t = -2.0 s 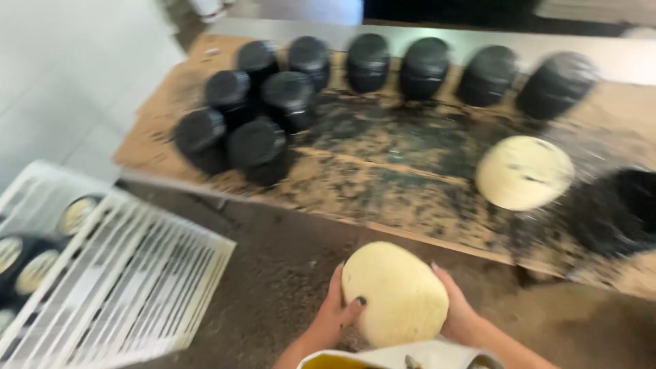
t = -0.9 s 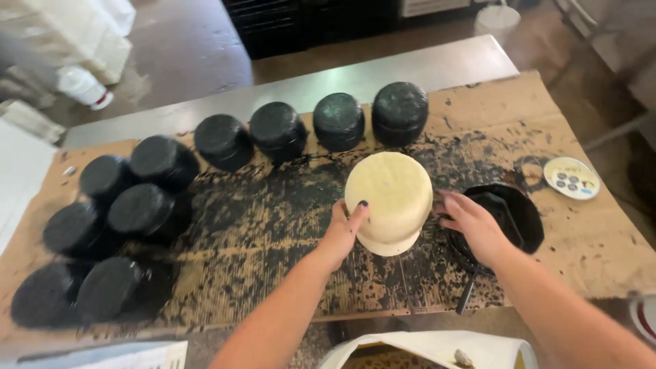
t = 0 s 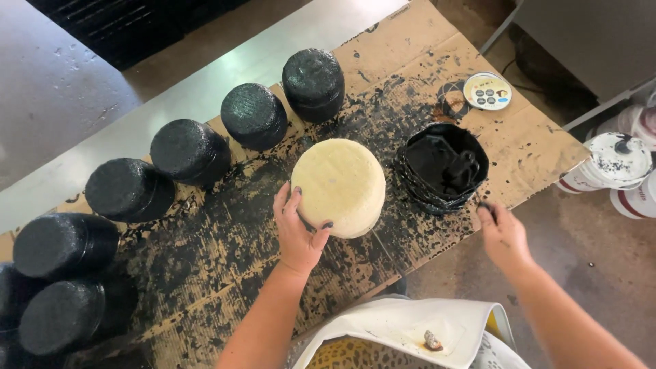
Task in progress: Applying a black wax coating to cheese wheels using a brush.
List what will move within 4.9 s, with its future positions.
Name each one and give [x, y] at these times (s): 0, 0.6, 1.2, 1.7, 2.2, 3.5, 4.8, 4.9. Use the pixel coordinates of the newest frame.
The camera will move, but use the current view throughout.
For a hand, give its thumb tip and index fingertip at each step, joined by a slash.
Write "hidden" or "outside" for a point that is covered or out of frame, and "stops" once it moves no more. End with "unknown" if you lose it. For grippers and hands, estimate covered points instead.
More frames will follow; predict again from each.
pale yellow cheese wheel: [338, 188] [343, 187] [366, 167] [370, 174] [369, 192] [352, 198] stops
small black paint roller: [476, 191] [428, 177] [419, 177] [418, 179] [418, 180] [362, 160] [387, 180] [387, 181]
left hand: [330, 225]/[298, 193] [330, 223]/[297, 193] [396, 186]/[359, 143] [380, 156]/[344, 129] [359, 195]/[331, 160] [341, 212]/[306, 178] stops
right hand: [480, 212]/[481, 211] [453, 186]/[453, 181] [459, 181]/[456, 178] [463, 180]/[458, 177] [459, 182]/[455, 178] [405, 166]/[393, 161] [424, 177]/[411, 176] [426, 181]/[414, 180]

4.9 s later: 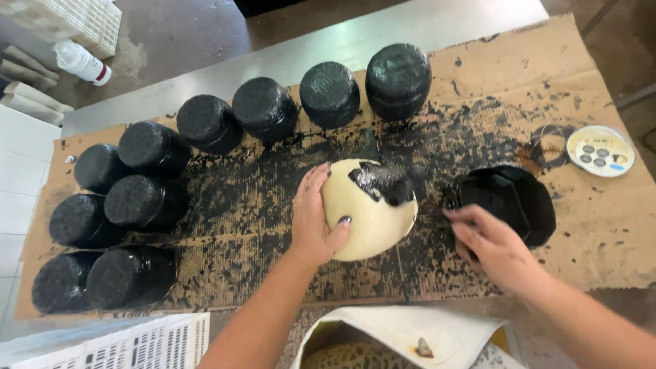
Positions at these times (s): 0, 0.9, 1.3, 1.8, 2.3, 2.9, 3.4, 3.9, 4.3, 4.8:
pale yellow cheese wheel: [366, 209] [365, 203] [366, 205] [363, 204] [365, 203] [361, 192] [376, 178] [399, 157] [389, 192] [389, 192]
small black paint roller: [430, 203] [440, 225] [430, 194] [432, 205] [424, 190] [435, 221] [444, 198] [416, 185] [400, 177] [162, 260]
left hand: [346, 218]/[329, 174] [347, 208]/[339, 170] [350, 212]/[340, 172] [345, 215]/[336, 176] [347, 214]/[338, 177] [356, 194]/[346, 158] [384, 155]/[375, 135] [348, 178]/[337, 148] [276, 329]/[265, 306] outside
right hand: [454, 221]/[442, 215] [460, 244]/[447, 237] [451, 221]/[443, 212] [451, 228]/[441, 224] [438, 210]/[431, 209] [450, 250]/[442, 238] [457, 227]/[452, 221] unknown

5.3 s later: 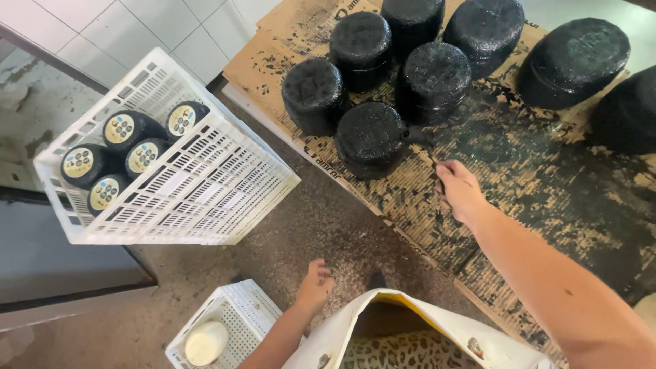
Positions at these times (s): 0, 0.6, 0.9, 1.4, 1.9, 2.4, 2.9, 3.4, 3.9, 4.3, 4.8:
small black paint roller: [428, 154] [443, 209] [429, 198] [405, 175] [383, 181] [360, 176] [394, 155] [461, 200] outside outside outside
left hand: [331, 279]/[325, 262] [337, 278]/[331, 263] [341, 282]/[335, 264] [328, 289]/[321, 273] [333, 282]/[325, 267] [329, 283]/[325, 269] [336, 283]/[331, 268] [358, 285]/[353, 270] [503, 301]/[503, 273] outside outside
right hand: [440, 167]/[435, 167] [457, 222]/[450, 220] [436, 222]/[441, 209] [416, 199]/[412, 185] [401, 206]/[399, 199] [368, 186]/[371, 180] [404, 163]/[402, 163] [475, 222]/[468, 223] outside outside outside

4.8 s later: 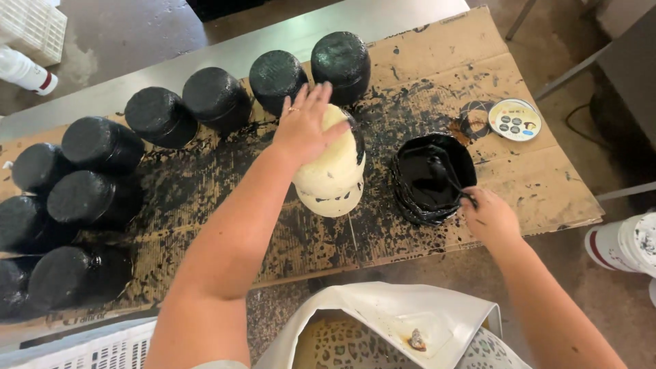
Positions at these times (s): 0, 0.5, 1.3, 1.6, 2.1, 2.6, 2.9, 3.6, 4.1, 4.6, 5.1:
pale yellow cheese wheel: [329, 152] [330, 149] [330, 151] [337, 153] [321, 163] [305, 174] [311, 173] [314, 170] [310, 168] stops
small black paint roller: [452, 182] [443, 178] [432, 191] [425, 183] [450, 181] [481, 188] [398, 191] [357, 156] [354, 148] [346, 151] [355, 155]
left hand: [351, 130]/[333, 85] [346, 112]/[307, 92] [354, 130]/[335, 85] [372, 118]/[338, 85] [320, 129]/[292, 106] [277, 158]/[252, 124] [292, 159]/[262, 123] [291, 148]/[265, 117] [283, 146]/[260, 117] [286, 138]/[266, 114] [276, 140]/[258, 118]
right hand: [463, 201]/[465, 193] [448, 189]/[449, 183] [446, 205]/[447, 204] [436, 198]/[440, 195] [460, 199]/[461, 194] [493, 210]/[492, 203] [416, 206]/[411, 198] [377, 177]/[371, 172] [376, 162]/[373, 158] [366, 176]/[359, 170] [376, 178]/[368, 171]

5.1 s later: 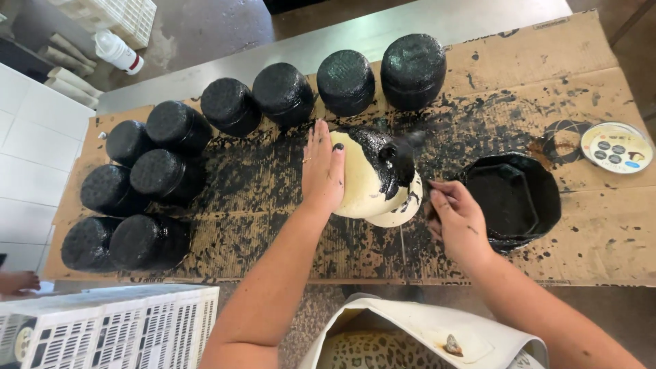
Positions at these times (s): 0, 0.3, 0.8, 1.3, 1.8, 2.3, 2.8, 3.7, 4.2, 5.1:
pale yellow cheese wheel: [367, 172] [366, 176] [367, 175] [365, 176] [368, 174] [371, 172] [374, 171] [386, 167] [376, 166] [379, 166]
small black paint roller: [418, 171] [421, 227] [421, 230] [416, 223] [423, 218] [428, 191] [427, 184] [436, 209] [428, 197] [420, 215]
right hand: [438, 198]/[430, 189] [431, 249]/[425, 246] [435, 242]/[433, 245] [432, 242]/[430, 230] [437, 245]/[432, 229] [446, 213]/[441, 212] [435, 209]/[428, 206] [450, 234]/[442, 228] [437, 224]/[434, 220] [432, 235]/[425, 233]

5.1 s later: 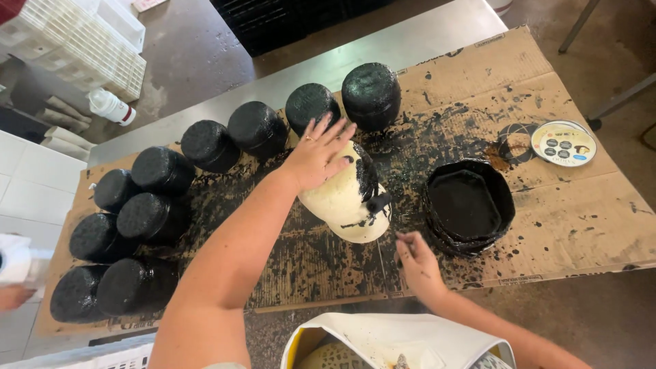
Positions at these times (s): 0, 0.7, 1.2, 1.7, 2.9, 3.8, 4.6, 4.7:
small black paint roller: [390, 222] [395, 214] [389, 195] [383, 202] [402, 192] [392, 195] [392, 197] [388, 168]
left hand: [352, 160]/[354, 123] [357, 151]/[341, 126] [337, 142]/[322, 123] [335, 142]/[321, 122] [351, 149]/[332, 129] [346, 145]/[329, 128] [341, 144]/[329, 127] [340, 143]/[328, 127]
right hand: [403, 240]/[397, 239] [401, 236]/[397, 234] [399, 223]/[399, 218] [394, 231]/[395, 217] [410, 211]/[408, 209] [402, 219]/[401, 207] [399, 225]/[400, 215] [395, 195]/[395, 188]

